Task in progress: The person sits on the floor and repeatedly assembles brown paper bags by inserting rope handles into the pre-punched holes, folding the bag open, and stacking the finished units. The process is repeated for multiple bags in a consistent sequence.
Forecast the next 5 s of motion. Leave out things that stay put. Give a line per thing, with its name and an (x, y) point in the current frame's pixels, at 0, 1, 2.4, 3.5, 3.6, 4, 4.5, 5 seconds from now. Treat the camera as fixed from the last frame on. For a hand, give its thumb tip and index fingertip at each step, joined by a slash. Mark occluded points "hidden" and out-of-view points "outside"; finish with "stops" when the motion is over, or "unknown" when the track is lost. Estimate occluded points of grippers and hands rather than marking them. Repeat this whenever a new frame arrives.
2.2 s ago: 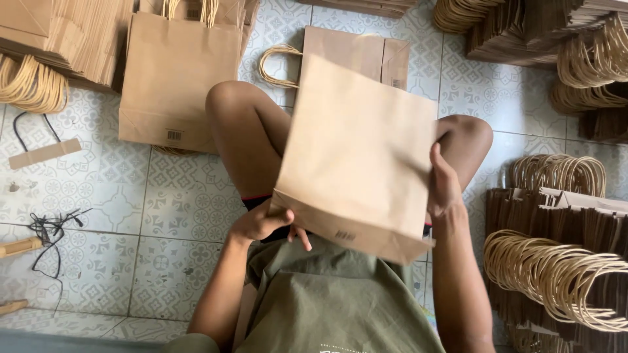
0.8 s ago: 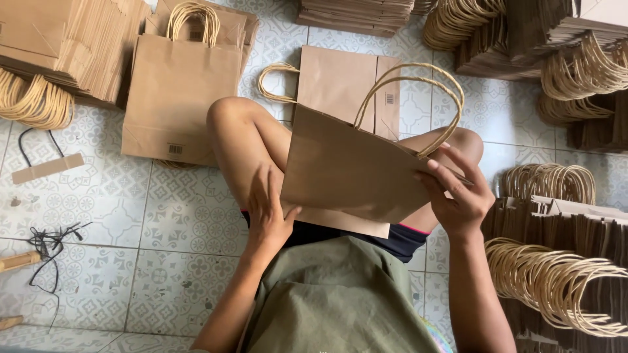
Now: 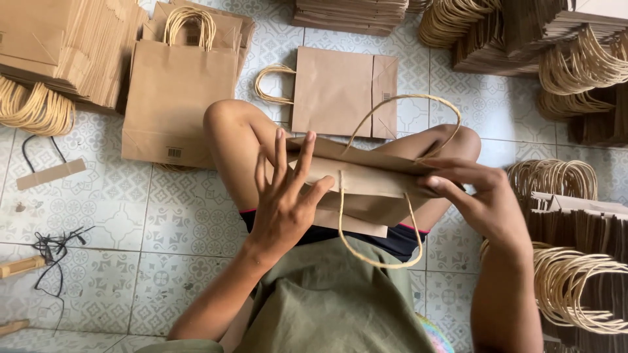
brown paper bag with rope handles: (361, 186) (387, 170) (379, 193) (354, 154) (349, 144) (366, 88) (361, 111) (358, 65)
left hand: (322, 181)/(323, 178) (345, 237)/(354, 238) (317, 210)/(296, 163) (303, 206)/(287, 174) (303, 198)/(283, 168) (331, 181)/(310, 140) (264, 62)/(259, 62) (254, 48)/(250, 48)
right hand: (429, 184)/(424, 176) (455, 89)/(455, 91) (461, 219)/(479, 188) (402, 209)/(441, 170) (422, 200)/(439, 168) (392, 180)/(393, 167) (411, 130)/(418, 124) (408, 70)/(422, 62)

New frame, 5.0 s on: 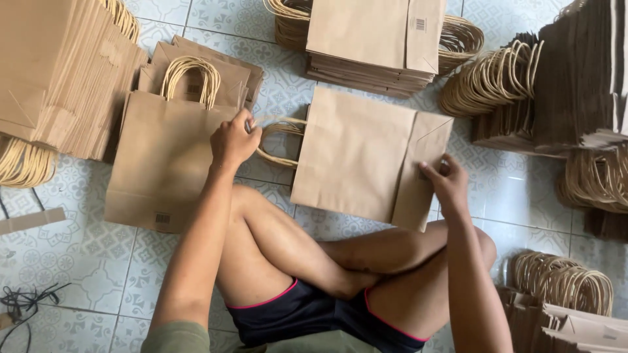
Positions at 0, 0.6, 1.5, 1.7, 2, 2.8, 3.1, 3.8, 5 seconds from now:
brown paper bag with rope handles: (369, 157) (350, 169) (386, 155) (371, 156) (368, 151) (365, 152) (357, 155) (365, 142) (365, 142)
small stack of flat brown paper bags: outside outside (399, 147) (379, 150) (374, 144) (366, 150) (358, 154) (365, 142) (365, 142)
brown paper bag with rope handles: (167, 162) (167, 162) (167, 162) (167, 162) (167, 162) (167, 162) (167, 162) (167, 162) (157, 179)
left hand: (256, 130)/(251, 128) (276, 144)/(264, 126) (266, 129)/(267, 124) (259, 132)/(259, 131) (256, 132)/(264, 125) (262, 128)/(258, 131) (276, 126)/(267, 111) (279, 141)/(281, 125) (142, 240)/(130, 238)
right hand: (423, 166)/(438, 153) (384, 169)/(412, 157) (411, 166)/(425, 153) (406, 169)/(419, 153) (406, 165)/(421, 150) (403, 157)/(411, 159) (404, 156)/(424, 153) (388, 153)/(403, 139) (207, 148)/(201, 129)

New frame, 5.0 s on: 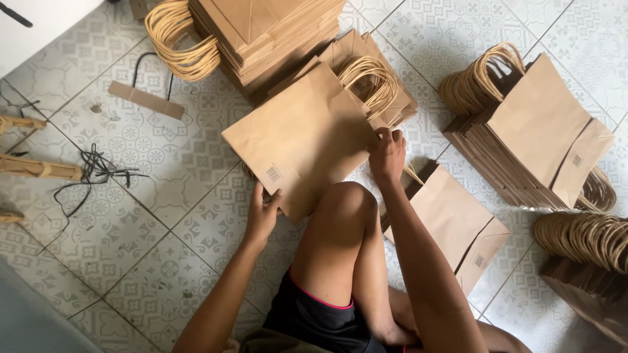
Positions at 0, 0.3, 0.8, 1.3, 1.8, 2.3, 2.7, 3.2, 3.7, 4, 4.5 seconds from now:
brown paper bag with rope handles: (299, 139) (334, 114) (447, 290) (461, 333) (469, 345) outside outside outside outside outside outside
left hand: (281, 188)/(260, 175) (286, 195)/(280, 171) outside/(418, 352) (422, 348)/(424, 349) outside/(428, 351) outside outside outside outside outside outside
right hand: (367, 149)/(378, 134) (404, 136)/(418, 132) outside/(512, 336) outside outside outside outside outside outside outside outside

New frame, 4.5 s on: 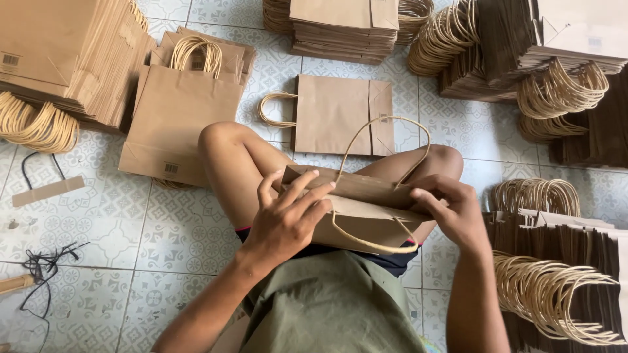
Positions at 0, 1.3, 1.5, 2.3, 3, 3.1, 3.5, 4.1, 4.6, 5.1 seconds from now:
brown paper bag with rope handles: (355, 206) (365, 185) (363, 182) (377, 204) (366, 206) (367, 205) (373, 202) (355, 180) (340, 196) (331, 129)
left hand: (324, 199)/(327, 203) (335, 232)/(347, 228) (334, 237)/(345, 234) (333, 255)/(339, 266) (315, 183)/(296, 136) (299, 180)/(272, 127) (310, 208)/(308, 190) (297, 192)/(291, 184) (291, 245)/(275, 231) (284, 174)/(272, 156)
right hand: (410, 194)/(412, 192) (408, 140)/(401, 115) (419, 126)/(414, 107) (423, 144)/(412, 140) (500, 163)/(416, 146) (525, 166)/(447, 130) (429, 208)/(483, 203) (423, 166)/(468, 163) (367, 253)/(371, 243) (452, 181)/(404, 172)

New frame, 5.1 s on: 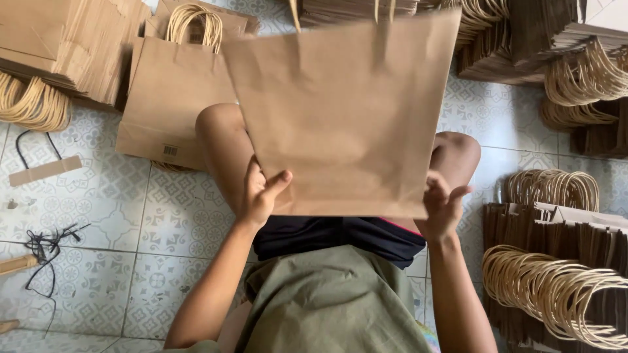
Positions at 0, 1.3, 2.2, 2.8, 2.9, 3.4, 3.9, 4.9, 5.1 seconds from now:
brown paper bag with rope handles: (343, 123) (374, 89) (359, 105) (356, 106) (356, 105) (362, 94) stops
brown paper bag with rope handles: (180, 102) (180, 102) (180, 102) (180, 102) (180, 102) (180, 102) (180, 102) (145, 84) (171, 64)
left hand: (290, 174)/(277, 152) (253, 46)/(251, 43) (272, 79)/(270, 73) (269, 82)/(264, 76) (269, 83)/(265, 78) (274, 55)/(261, 37) (173, 174)/(166, 174) (160, 155)/(136, 157) (160, 154)/(155, 139)
right hand: (473, 188)/(420, 173) (430, 75)/(448, 64) (386, 96)/(412, 87) (384, 85)/(411, 80) (384, 83)/(411, 76) (377, 86)/(400, 68) (241, 83)/(241, 68) (190, 47)/(203, 36) outside

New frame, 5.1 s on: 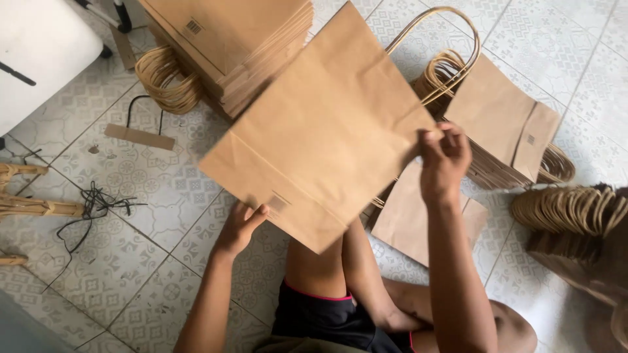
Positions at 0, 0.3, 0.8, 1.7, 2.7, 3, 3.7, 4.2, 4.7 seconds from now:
brown paper bag with rope handles: (322, 129) (415, 193) outside outside (475, 337) (449, 351) outside outside outside
left hand: (274, 204)/(273, 184) (342, 261)/(349, 262) outside/(407, 339) outside (383, 348)/(381, 332) outside/(375, 311) outside outside outside
right hand: (427, 133)/(442, 127) (515, 253)/(519, 220) outside outside outside outside outside outside outside

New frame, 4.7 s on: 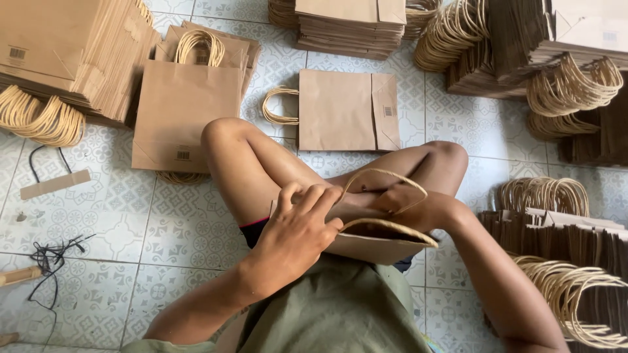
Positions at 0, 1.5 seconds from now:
brown paper bag with rope handles: (358, 230) (364, 189)
left hand: (330, 226)/(327, 224) (310, 259)/(327, 242)
right hand: (376, 228)/(388, 225) (425, 119)/(429, 123)

